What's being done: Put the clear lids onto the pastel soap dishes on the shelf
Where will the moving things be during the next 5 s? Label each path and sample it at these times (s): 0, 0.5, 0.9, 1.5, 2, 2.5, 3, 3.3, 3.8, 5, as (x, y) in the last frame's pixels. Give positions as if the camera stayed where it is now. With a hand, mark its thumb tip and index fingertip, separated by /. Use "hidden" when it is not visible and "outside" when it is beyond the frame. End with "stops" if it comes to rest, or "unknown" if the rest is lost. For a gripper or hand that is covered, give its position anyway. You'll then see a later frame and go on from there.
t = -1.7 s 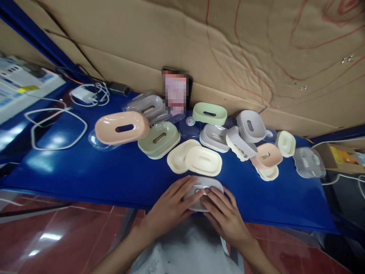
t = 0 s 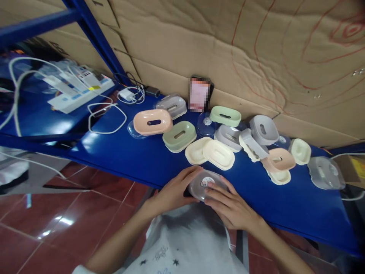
gray slotted soap dish: (206, 187) (206, 187) (209, 187) (210, 187) (209, 190) (291, 205) (315, 195) stops
clear lid with sticker: (207, 183) (206, 184) (208, 186) (209, 186) (209, 186) (293, 203) (319, 193) stops
cream soap dish base: (197, 151) (197, 151) (197, 151) (197, 151) (197, 151) (197, 149) (193, 163) (192, 157) (189, 161) (189, 161)
cream soap dish base: (218, 155) (218, 155) (218, 155) (218, 155) (218, 155) (218, 155) (222, 163) (222, 163) (213, 191) hidden
gray slotted soap dish: (229, 136) (229, 136) (229, 136) (229, 136) (229, 136) (229, 136) (229, 136) (227, 136) (224, 177) (222, 184)
left hand: (197, 198)/(202, 168) (198, 200)/(202, 169) (203, 201)/(207, 172) (201, 198)/(208, 169) (202, 200)/(210, 170) (197, 168)/(202, 158) (188, 175)/(191, 174) (203, 175)/(213, 171) (200, 192)/(206, 190) (212, 199)/(215, 190)
right hand: (216, 205)/(204, 202) (213, 206)/(201, 202) (208, 204)/(200, 191) (208, 204)/(201, 189) (206, 205)/(203, 186) (282, 213)/(299, 202) (270, 182)/(275, 168) (231, 149)/(228, 137) (235, 192)/(223, 187) (227, 198)/(218, 192)

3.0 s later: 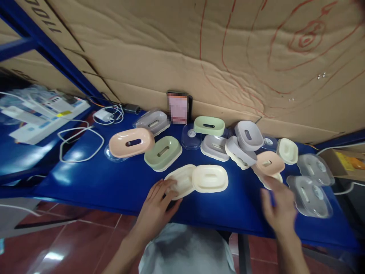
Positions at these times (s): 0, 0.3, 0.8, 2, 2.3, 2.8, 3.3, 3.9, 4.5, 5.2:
cream soap dish base: (181, 181) (177, 176) (174, 182) (174, 182) (174, 182) (174, 182) (174, 182) (174, 182) (184, 191) (186, 201)
cream soap dish base: (210, 178) (210, 178) (204, 213) hidden hidden hidden hidden hidden hidden hidden
gray slotted soap dish: (216, 146) (214, 146) (214, 192) (214, 200) (212, 201) (214, 197) (216, 197) (219, 200) (256, 195) (257, 195)
gray slotted soap dish: (241, 151) (241, 151) (241, 151) (241, 151) (241, 151) (241, 151) (241, 151) (241, 151) (241, 151) (200, 184)
clear lid with sticker: (191, 136) (191, 136) (191, 136) (191, 136) (191, 136) (191, 136) (215, 186) (220, 196) (258, 193) (259, 193)
left hand: (176, 196)/(178, 195) (192, 194)/(202, 188) (191, 215)/(196, 211) (204, 220)/(206, 209) (199, 199)/(201, 190) (199, 145)/(189, 133) (201, 197)/(212, 177) (220, 217)/(223, 186) (184, 206)/(188, 199) (183, 209)/(189, 192)
right hand: (263, 191)/(264, 176) (219, 161)/(214, 148) (226, 209)/(213, 206) (220, 216)/(210, 211) (220, 216)/(209, 211) (220, 214)/(212, 209) (222, 214)/(232, 192) (227, 211)/(228, 193) (245, 211)/(254, 195) (210, 199)/(197, 190)

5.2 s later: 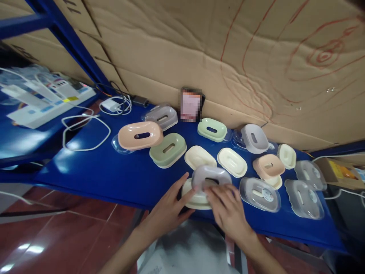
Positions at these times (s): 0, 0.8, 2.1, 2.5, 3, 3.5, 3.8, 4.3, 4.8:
cream soap dish base: (200, 158) (200, 158) (200, 158) (200, 158) (200, 158) (203, 159) (215, 189) (201, 190) (191, 193)
gray slotted soap dish: (211, 180) (176, 192) (197, 192) (201, 191) (198, 193) (173, 193) (187, 175) (202, 155) (202, 155)
clear lid with sticker: (271, 148) (271, 148) (255, 139) (202, 186) (198, 190) (174, 190) (188, 172) (203, 152) (203, 152)
gray slotted soap dish: (255, 139) (255, 139) (269, 137) (270, 145) stops
green slotted soap dish: (212, 129) (212, 129) (212, 129) (212, 129) (212, 129) (212, 129) (212, 129) (211, 129) (206, 179)
left hand: (189, 204)/(198, 188) (167, 204)/(171, 195) (189, 205)/(192, 193) (196, 201)/(191, 174) (190, 208)/(192, 181) (171, 207)/(165, 188) (187, 186)/(181, 171) (198, 204)/(203, 199) (187, 202)/(190, 182)
right hand: (217, 196)/(205, 186) (221, 178)/(212, 167) (249, 141)/(249, 134) (205, 195)/(200, 183) (204, 206)/(188, 205) (204, 189)/(202, 171) (227, 208)/(214, 196) (224, 145)/(220, 137) (225, 197)/(216, 189)

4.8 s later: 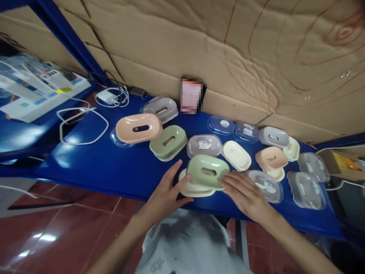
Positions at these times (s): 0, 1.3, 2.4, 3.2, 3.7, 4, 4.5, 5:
gray slotted soap dish: (204, 147) (204, 147) (204, 147) (204, 147) (204, 147) (216, 133) (223, 124) (223, 124)
cream soap dish base: (237, 155) (237, 155) (237, 155) (237, 155) (237, 155) (237, 155) (237, 155) (232, 167)
clear lid with sticker: (205, 144) (205, 144) (205, 144) (205, 144) (205, 144) (217, 129) (224, 120) (224, 120)
green slotted soap dish: (208, 172) (200, 178) (198, 179) (200, 178) (195, 180) (190, 178) (213, 142) (206, 142)
clear lid with sticker: (220, 125) (220, 125) (198, 175) (203, 175) (197, 178) (193, 175) (217, 139) (209, 140)
green slotted soap dish: (168, 142) (168, 142) (168, 142) (168, 142) (168, 142) (168, 142) (168, 142) (168, 149)
cream soap dish base: (172, 156) (172, 156) (172, 156) (172, 156) (172, 156) (172, 156) (172, 156) (182, 156)
left hand: (190, 195)/(192, 175) (190, 194)/(195, 173) (189, 192)/(191, 165) (188, 192)/(195, 171) (185, 194)/(187, 174) (180, 190)/(182, 179) (205, 164)/(210, 144) (170, 163)/(171, 153)
right hand: (227, 189)/(219, 182) (232, 156)/(225, 146) (211, 189)/(198, 177) (215, 187)/(204, 179) (210, 188)/(201, 173) (216, 155)/(213, 140) (249, 175)/(249, 164) (233, 186)/(221, 167)

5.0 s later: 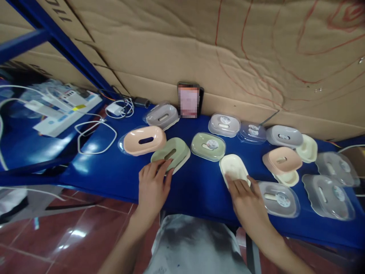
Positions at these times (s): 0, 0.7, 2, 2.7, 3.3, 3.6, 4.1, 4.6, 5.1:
cream soap dish base: (234, 172) (208, 193) hidden hidden hidden hidden hidden hidden hidden
green slotted soap dish: (170, 155) (207, 178) (213, 178) (212, 180) (213, 179) (212, 180) (211, 182) (215, 184) (224, 173)
peach slotted soap dish: (145, 140) (145, 140) (145, 140) (145, 143) (154, 154) stops
clear lid with sticker: (124, 144) (124, 144) (124, 144) (131, 134) (136, 141) (133, 136) (213, 179) (217, 182) (226, 172)
left hand: (171, 169)/(172, 159) (189, 194)/(203, 188) (203, 195)/(211, 190) (135, 153)/(129, 140) (132, 156)/(132, 140) (132, 148)/(127, 136) (204, 195)/(209, 182) (208, 194)/(212, 185) (205, 190)/(208, 176)
right hand: (238, 192)/(224, 172) (232, 199)/(218, 194) (223, 193)/(217, 177) (222, 195)/(214, 181) (222, 194)/(214, 181) (221, 195)/(214, 181) (220, 196)/(221, 179) (224, 199)/(228, 183) (226, 199)/(219, 188)

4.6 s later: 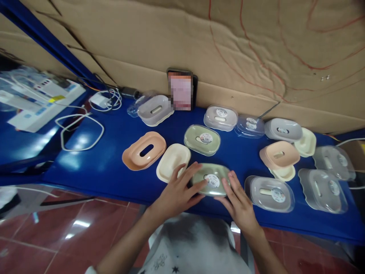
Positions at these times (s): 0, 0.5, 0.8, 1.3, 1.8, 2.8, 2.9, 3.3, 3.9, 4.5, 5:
green slotted soap dish: (210, 180) (219, 169) (223, 172) (231, 154) (232, 150) stops
cream soap dish base: (173, 162) (173, 162) (171, 164) (174, 164) (178, 169) (187, 175) (188, 175) (186, 179) hidden hidden hidden
peach slotted soap dish: (144, 151) (144, 151) (144, 151) (144, 151) (158, 159) (186, 175) (186, 175) (185, 179) (186, 174) (188, 176) (189, 175)
clear lid with sticker: (212, 179) (221, 168) (225, 171) (233, 152) (235, 148) stops
clear lid with sticker: (140, 105) (140, 105) (140, 105) (140, 105) (140, 105) (140, 105) (140, 105) (137, 105) (188, 173) (191, 175) (190, 172)
left hand: (202, 191)/(206, 181) (198, 187)/(202, 172) (188, 183)/(192, 172) (150, 167)/(147, 157) unknown
right hand: (219, 195)/(223, 180) (221, 196)/(213, 185) (224, 189)/(216, 178) (225, 183)/(226, 167) (182, 192)/(172, 182) (201, 187)/(191, 176) (200, 188)/(191, 180) (198, 193)/(183, 187) (199, 189)/(196, 173) (201, 189)/(197, 175) (201, 188)/(198, 172)

